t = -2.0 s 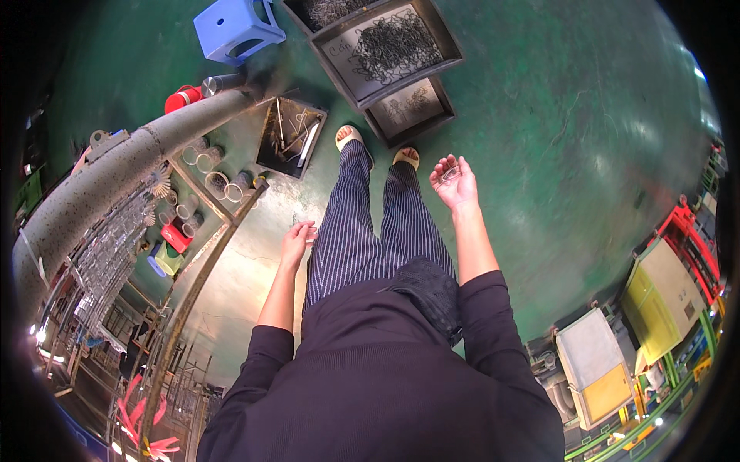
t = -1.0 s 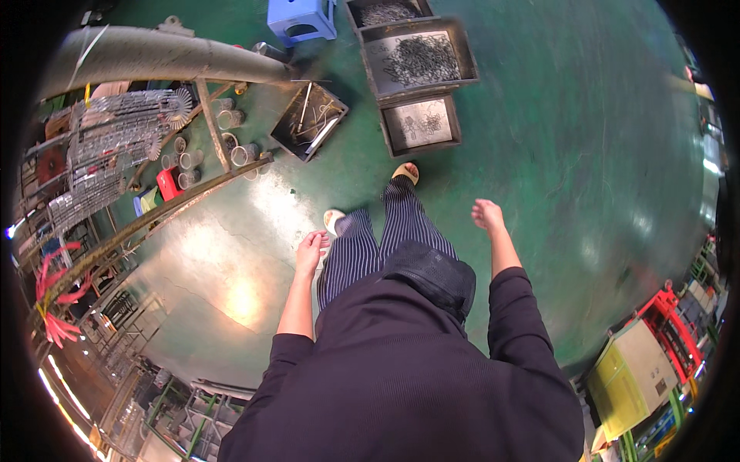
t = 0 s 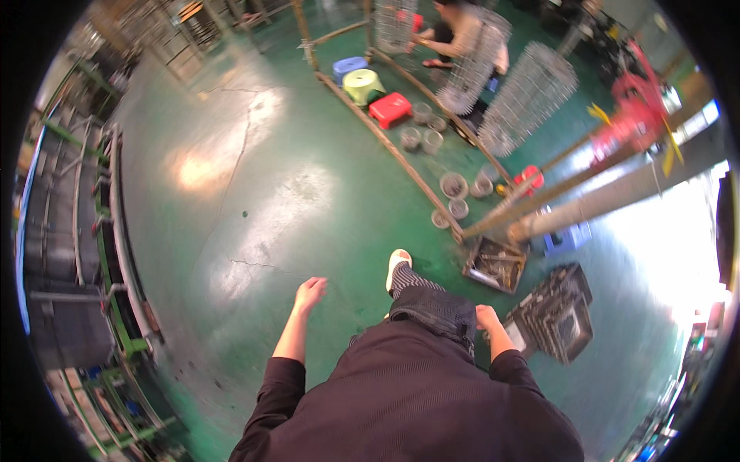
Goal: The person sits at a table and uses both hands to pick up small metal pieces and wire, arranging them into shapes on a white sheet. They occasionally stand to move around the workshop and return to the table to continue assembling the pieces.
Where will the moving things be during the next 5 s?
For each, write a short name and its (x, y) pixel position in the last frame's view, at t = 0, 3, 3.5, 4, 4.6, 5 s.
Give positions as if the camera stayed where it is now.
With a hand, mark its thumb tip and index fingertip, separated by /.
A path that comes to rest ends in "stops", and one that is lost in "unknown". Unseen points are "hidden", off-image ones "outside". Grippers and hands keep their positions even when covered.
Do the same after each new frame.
right hand: (473, 310)/(471, 312) (201, 10)/(202, 11) (223, 10)/(225, 11) outside outside outside

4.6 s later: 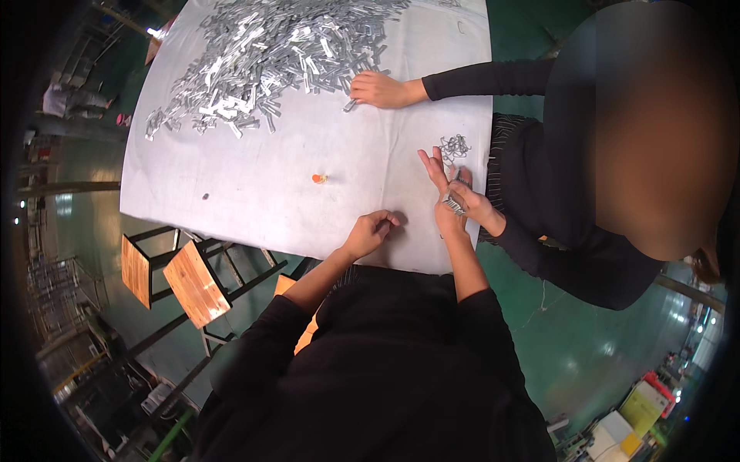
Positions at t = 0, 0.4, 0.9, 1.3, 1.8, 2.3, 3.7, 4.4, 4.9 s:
handful of small dark wire hooks: (453, 148) (443, 145) (416, 160) (394, 173) (367, 189) (356, 195) (336, 211) (351, 205) (356, 206)
left hand: (387, 224)/(394, 224) (384, 224)/(393, 226) (387, 202)/(394, 202) (381, 167)/(406, 179) (360, 171)/(378, 176) (353, 177)/(367, 180) (333, 192)/(349, 195) (349, 187)/(364, 191) (353, 187)/(369, 190)
right hand: (442, 185)/(439, 168) (439, 150)/(449, 134) (429, 177)/(420, 160) (400, 191)/(401, 180) (409, 200)/(417, 185) (415, 197)/(422, 189) (369, 201)/(374, 198) (408, 190)/(416, 185) (384, 194)/(389, 192)

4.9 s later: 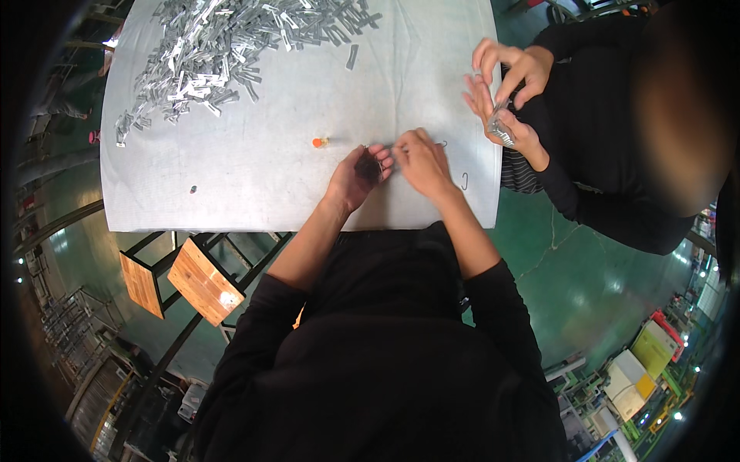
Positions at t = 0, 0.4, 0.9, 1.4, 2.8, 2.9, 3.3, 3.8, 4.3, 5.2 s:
handful of small dark wire hooks: (368, 167) (364, 167) (439, 224) (573, 287) hidden hidden (678, 151) hidden hidden (640, 107)
left hand: (360, 147)/(379, 148) (359, 147)/(376, 149) (456, 206)/(467, 217) (592, 280)/(587, 292) (689, 228)/(688, 230) (690, 220)/(690, 220) (690, 163)/(690, 162) (685, 107)/(684, 107) (673, 87)/(672, 89) (654, 83)/(653, 84)
right hand: (398, 150)/(402, 147) (441, 150)/(443, 146) (496, 237)/(501, 233) (592, 288)/(587, 285) (681, 221)/(682, 215) (682, 211)/(683, 205) (682, 149)/(682, 146) (668, 97)/(670, 97) (663, 96)/(663, 98) (644, 108)/(644, 106)

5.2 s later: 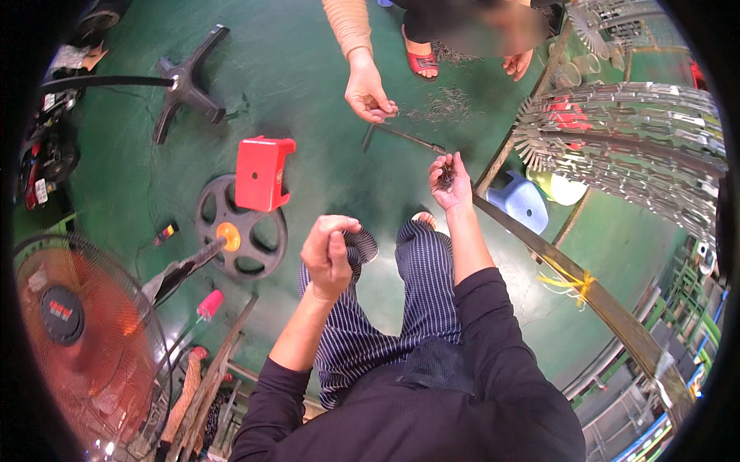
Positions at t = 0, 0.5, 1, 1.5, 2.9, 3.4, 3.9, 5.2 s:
handful of small dark wire hooks: (445, 177) (458, 158) (465, 148) (465, 148) hidden hidden hidden hidden
left hand: (337, 229)/(349, 224) (335, 154)/(348, 150) (343, 164)/(357, 160) (340, 151)/(352, 149) (353, 371)/(351, 357) (387, 333)/(376, 324) (539, 332)/(534, 331) outside
right hand: (459, 153)/(451, 158) (475, 145)/(467, 148) (489, 145)/(483, 147) (488, 151)/(484, 150) (396, 345)/(396, 335) (493, 439)/(493, 426) (524, 446)/(525, 439) outside

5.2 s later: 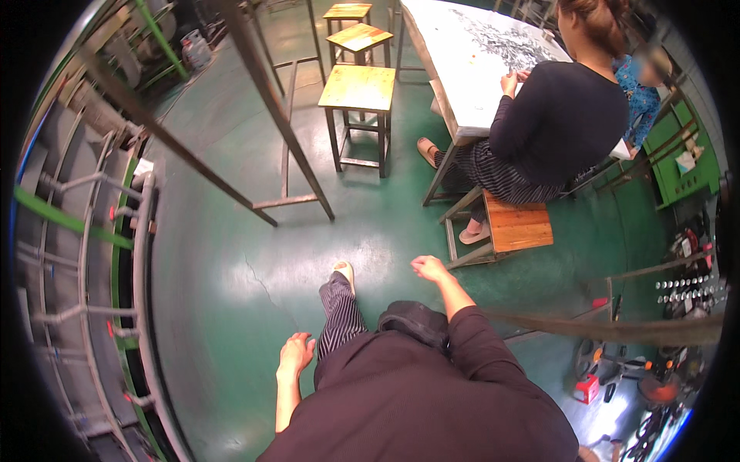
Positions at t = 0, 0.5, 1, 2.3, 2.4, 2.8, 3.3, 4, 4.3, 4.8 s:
left hand: (314, 340)/(310, 333) (387, 114)/(388, 109) (429, 130)/(429, 134) outside outside unknown
right hand: (414, 266)/(413, 264) (457, 268)/(454, 269) (456, 225)/(454, 222) outside outside outside outside outside unknown

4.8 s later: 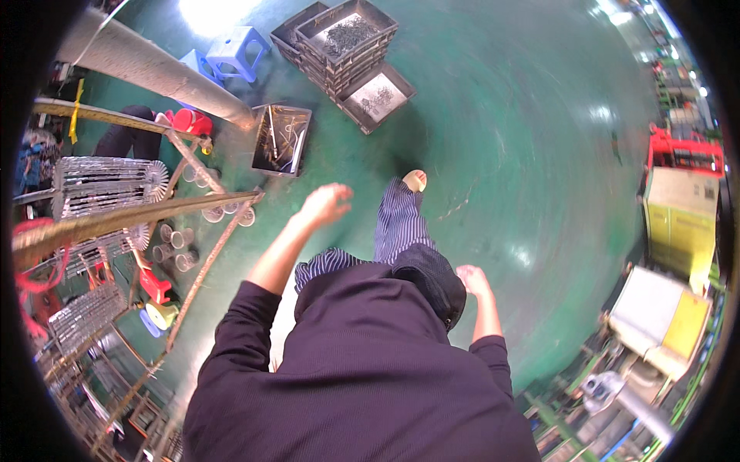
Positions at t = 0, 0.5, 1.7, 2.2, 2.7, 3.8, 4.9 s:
left hand: (347, 210)/(349, 194) (443, 175)/(436, 178) (421, 106)/(415, 108) (429, 101)/(419, 96) stops
right hand: (459, 273)/(455, 274) (483, 179)/(483, 184) (410, 96)/(410, 97) (388, 114)/(382, 111) (387, 103)/(378, 96) (379, 98)/(379, 96) (380, 96)/(381, 100)

